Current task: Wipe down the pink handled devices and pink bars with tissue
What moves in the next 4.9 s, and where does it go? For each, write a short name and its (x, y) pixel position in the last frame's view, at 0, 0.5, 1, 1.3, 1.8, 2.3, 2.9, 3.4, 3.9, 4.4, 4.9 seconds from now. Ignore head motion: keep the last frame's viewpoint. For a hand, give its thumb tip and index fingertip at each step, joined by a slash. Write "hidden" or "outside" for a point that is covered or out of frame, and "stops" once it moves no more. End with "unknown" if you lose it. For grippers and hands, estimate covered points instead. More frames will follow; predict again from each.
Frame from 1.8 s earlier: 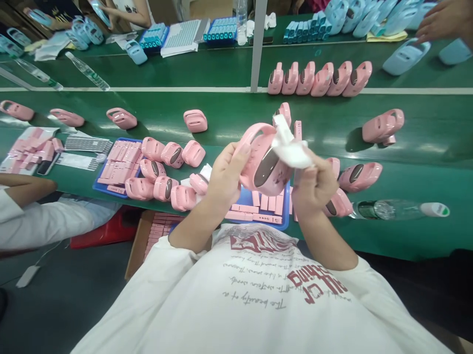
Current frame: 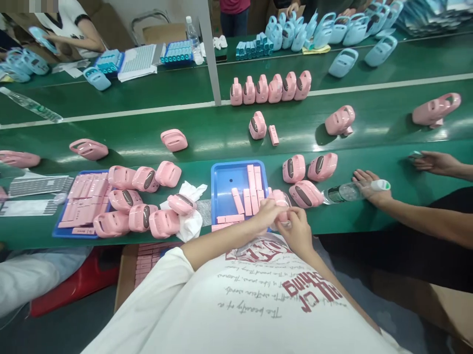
pink handled device: (279, 208) (288, 216) stops
white tissue: (283, 211) (306, 233) (299, 232) (300, 235) (279, 193) (285, 187) (290, 182) (278, 177) (261, 179) (226, 184) (239, 160)
pink bar: (248, 202) (238, 201) (236, 194) (234, 195) (247, 210) (254, 203) (281, 178) (274, 177) (272, 175) (269, 172) (269, 172)
pink bar: (254, 202) (254, 202) (254, 202) (254, 202) hidden hidden (248, 202) (242, 194) (235, 189) (240, 171) (236, 188)
right hand: (277, 219)/(281, 218) (311, 226)/(316, 233) (302, 227)/(309, 233) (303, 229)/(313, 230) (286, 182)/(282, 184) (255, 184)/(247, 193) (282, 178)/(287, 178) (269, 165)/(277, 165) unknown

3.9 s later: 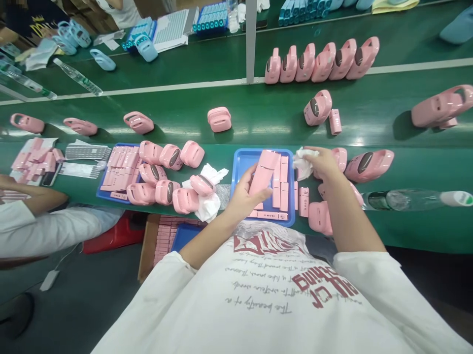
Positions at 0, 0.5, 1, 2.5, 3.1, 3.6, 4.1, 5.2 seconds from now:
white tissue: (289, 170) (253, 169) (275, 143) (293, 154) (302, 151) (264, 183) (306, 207) (322, 155)
pink bar: (262, 176) (272, 157) (263, 175) hidden hidden (309, 167) stops
pink bar: hidden hidden hidden (274, 170) (273, 170) (278, 159) (289, 186) hidden
pink bar: (281, 164) (281, 164) (281, 164) (281, 164) (281, 164) (281, 164) (281, 164) (289, 176)
left hand: (268, 186)/(262, 166) (229, 161)/(268, 166) (262, 169)/(271, 179) (266, 159)/(279, 166) (270, 159)/(283, 172) (269, 163)/(279, 169) (286, 174)/(294, 184) (281, 195)/(282, 171)

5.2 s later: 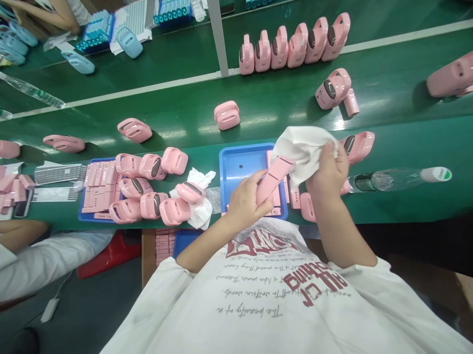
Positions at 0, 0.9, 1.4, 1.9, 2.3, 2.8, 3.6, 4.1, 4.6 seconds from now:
white tissue: (305, 149) (281, 161) (284, 169) (250, 173) (277, 186) (282, 185) (332, 147) (275, 115) (245, 122)
pink bar: (273, 178) (256, 163) (261, 165) (251, 146) (246, 159) (276, 165) (325, 126) (265, 98) (240, 109)
pink handled device: (227, 115) (227, 115) (227, 115) (227, 115) (227, 115) (227, 115) (210, 114) (199, 174) (202, 173)
pink handled device: (319, 151) (319, 151) (319, 151) (319, 151) (319, 151) (319, 151) (315, 137) (263, 110) (275, 104)
left hand: (268, 197)/(267, 171) (268, 186)/(233, 148) (266, 182)/(262, 160) (239, 153)/(259, 158) (234, 147)/(257, 157) (269, 156)/(265, 155) (208, 126)/(206, 126) (204, 183)/(203, 183) (206, 185)/(202, 182)
right hand: (332, 143)/(315, 140) (286, 179)/(274, 163) (299, 149)/(285, 149) (251, 208)/(235, 190) (291, 174)/(276, 174) (273, 165)/(273, 169) (322, 122)/(321, 128) (261, 95)/(264, 101) (237, 115)/(241, 114)

